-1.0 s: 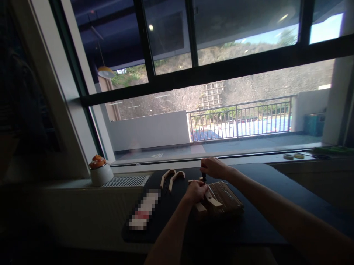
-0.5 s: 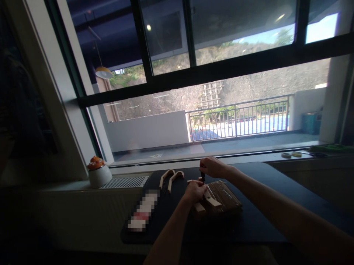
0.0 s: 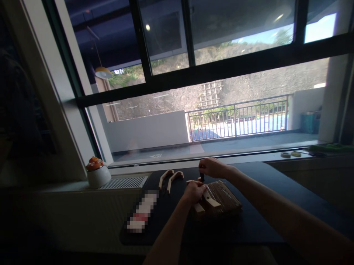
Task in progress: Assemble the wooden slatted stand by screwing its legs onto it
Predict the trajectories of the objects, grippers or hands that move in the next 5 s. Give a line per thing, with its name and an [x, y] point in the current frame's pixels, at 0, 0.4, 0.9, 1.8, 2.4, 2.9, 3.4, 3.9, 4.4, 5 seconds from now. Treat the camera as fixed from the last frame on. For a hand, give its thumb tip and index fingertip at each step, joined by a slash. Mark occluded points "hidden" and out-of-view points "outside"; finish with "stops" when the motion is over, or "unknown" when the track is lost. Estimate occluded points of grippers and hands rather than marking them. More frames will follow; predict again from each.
black-handled screwdriver: [202, 177] [201, 177] [201, 177] [203, 174] [216, 166] [212, 181] [211, 184] [212, 184] [211, 188] hidden
wooden slatted stand with two legs: [217, 200] [217, 200] [217, 200] [217, 202] [215, 200] [214, 208] [216, 210] [216, 210] [215, 207] [214, 202]
left hand: [207, 185]/[207, 190] [207, 185]/[207, 190] [207, 185]/[207, 190] [205, 185]/[206, 188] [192, 186]/[193, 192] [190, 186]/[192, 186] [190, 188]/[193, 186] [191, 188]/[193, 186] [193, 186]/[196, 189] [163, 177]/[165, 179]
right hand: [200, 170]/[199, 170] [200, 169]/[197, 169] [201, 170]/[198, 169] [202, 163]/[206, 168] [216, 155]/[217, 157] [207, 185]/[204, 178] [204, 186]/[202, 182] [206, 186]/[202, 181] [206, 188]/[207, 186] [218, 187]/[217, 191]

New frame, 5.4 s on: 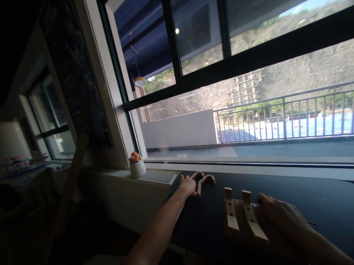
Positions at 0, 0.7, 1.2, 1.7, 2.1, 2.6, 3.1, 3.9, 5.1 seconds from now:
left hand: [198, 196]/[198, 191] [207, 188]/[206, 189] [241, 206]/[243, 207] [234, 203]/[238, 204] [243, 215]/[248, 212] [251, 218]/[256, 221] [254, 222]/[256, 225] [255, 223]/[261, 228] [261, 222]/[261, 225]
right hand: [267, 206]/[263, 210] [267, 202]/[262, 206] [272, 246]/[254, 230] [270, 231]/[254, 220] [279, 244]/[255, 229] [268, 213]/[265, 213] [270, 213]/[268, 214] [269, 212]/[269, 215] [268, 206]/[267, 209]

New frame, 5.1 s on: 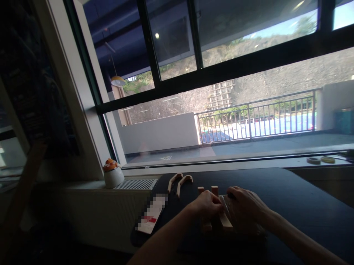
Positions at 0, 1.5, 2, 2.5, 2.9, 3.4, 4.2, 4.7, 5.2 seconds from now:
black-handled screwdriver: hidden [227, 187] [223, 188] [223, 189] [221, 191] [219, 185] [216, 189] stops
left hand: [224, 209]/[225, 211] [219, 207]/[222, 210] [222, 211]/[224, 213] [223, 212]/[225, 214] [217, 209]/[223, 208] [223, 209]/[224, 213] [223, 210]/[225, 211] [225, 208]/[226, 211] [226, 205]/[226, 209]
right hand: [230, 195]/[230, 197] [219, 181]/[225, 190] [215, 184]/[220, 192] [215, 186]/[220, 193] [214, 186]/[219, 193] [214, 187]/[210, 182] [212, 181]/[210, 182] stops

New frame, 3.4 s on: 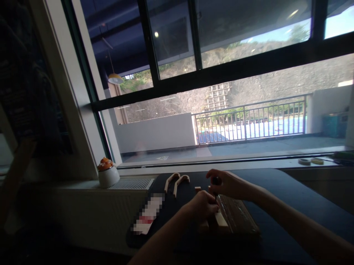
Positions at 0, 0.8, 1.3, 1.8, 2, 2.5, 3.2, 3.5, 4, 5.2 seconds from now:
left hand: [220, 209]/[221, 213] [220, 211]/[222, 211] [222, 208]/[222, 211] [223, 205]/[222, 209] [223, 205]/[223, 209] [221, 207]/[222, 212] [222, 208]/[222, 211] [221, 198]/[219, 201] [222, 192]/[219, 196] [222, 195]/[222, 200]

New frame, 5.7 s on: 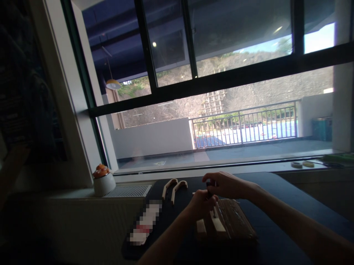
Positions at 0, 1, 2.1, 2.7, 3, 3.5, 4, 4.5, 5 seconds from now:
left hand: [217, 199]/[216, 204] [215, 201]/[217, 205] [218, 201]/[219, 207] [218, 201]/[217, 207] [217, 202]/[217, 207] [213, 209]/[212, 212] [215, 209]/[214, 214] [215, 204]/[215, 211] [214, 206]/[216, 211]
right hand: [210, 188]/[206, 186] [210, 187]/[207, 187] [212, 188]/[213, 187] [212, 189]/[209, 187] [212, 188]/[212, 187] [206, 187]/[204, 189] [207, 188]/[207, 190] [209, 185]/[204, 186] [209, 185]/[206, 186]

